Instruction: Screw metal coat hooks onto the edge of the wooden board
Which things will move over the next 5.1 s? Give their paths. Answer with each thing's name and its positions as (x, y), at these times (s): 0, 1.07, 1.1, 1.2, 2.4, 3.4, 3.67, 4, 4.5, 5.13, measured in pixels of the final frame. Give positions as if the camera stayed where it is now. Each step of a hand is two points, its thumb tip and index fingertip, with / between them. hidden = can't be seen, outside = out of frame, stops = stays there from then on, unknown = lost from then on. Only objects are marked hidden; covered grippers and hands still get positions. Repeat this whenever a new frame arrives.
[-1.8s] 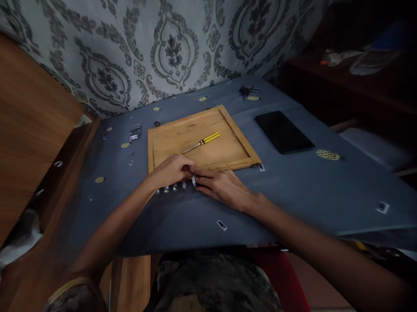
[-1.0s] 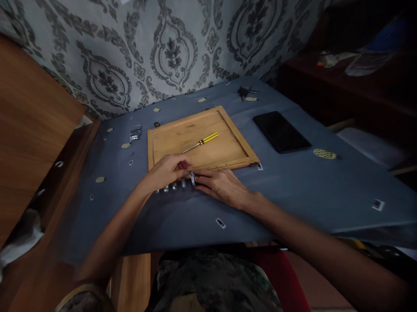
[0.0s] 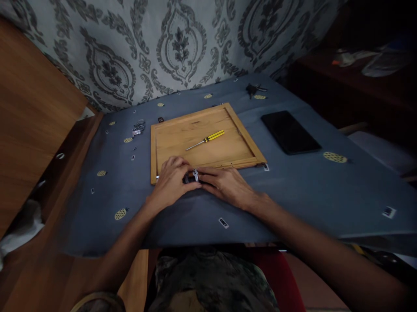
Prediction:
left hand: (200, 182)/(194, 174) (194, 169)/(193, 171) stops

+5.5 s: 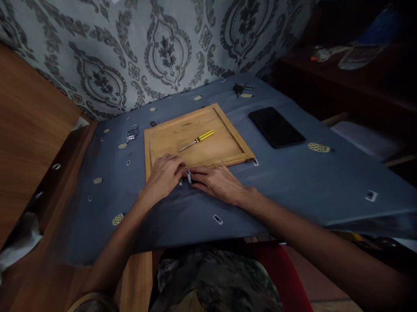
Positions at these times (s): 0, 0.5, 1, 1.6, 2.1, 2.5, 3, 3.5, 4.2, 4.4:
yellow and black screwdriver: (197, 140) (197, 140) (197, 140) (197, 140) (197, 140) (198, 141) (205, 142) (200, 138) (187, 154) (186, 155)
left hand: (183, 169)/(185, 169) (177, 166)/(181, 167) (191, 183)/(185, 175) (192, 181)/(185, 177) (194, 184)/(185, 177) stops
right hand: (192, 184)/(187, 181) (193, 183)/(187, 180) (194, 183)/(185, 179) (194, 183)/(186, 179) (199, 181)/(187, 178) (201, 134)/(201, 132) (203, 131)/(207, 131) (198, 124)/(204, 115) (186, 143)/(188, 135) (185, 146)/(187, 137)

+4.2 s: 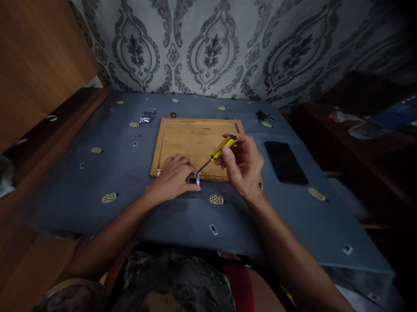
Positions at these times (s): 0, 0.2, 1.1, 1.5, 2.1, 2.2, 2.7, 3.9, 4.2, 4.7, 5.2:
yellow and black screwdriver: (214, 157) (212, 158) (211, 158) (201, 156) (212, 155) (210, 155) (208, 157) (211, 156) (210, 157) stops
right hand: (221, 147)/(222, 139) (219, 148)/(219, 140) (210, 151)/(221, 146) (194, 149)/(201, 148) (213, 145)/(218, 148) (211, 146)/(216, 150) (204, 150)/(213, 152) (205, 148)/(216, 154) (204, 150)/(213, 154) (202, 154)/(211, 148) (201, 156)/(212, 156)

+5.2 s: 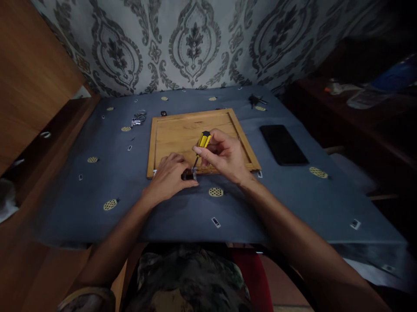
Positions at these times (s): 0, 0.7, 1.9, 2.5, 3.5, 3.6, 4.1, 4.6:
yellow and black screwdriver: (199, 153) (208, 146) (198, 151) (199, 152) stops
right hand: (190, 151)/(203, 150) (201, 138)/(211, 145) (192, 149)/(194, 147) (192, 151)/(204, 150) (190, 152)/(204, 151) stops

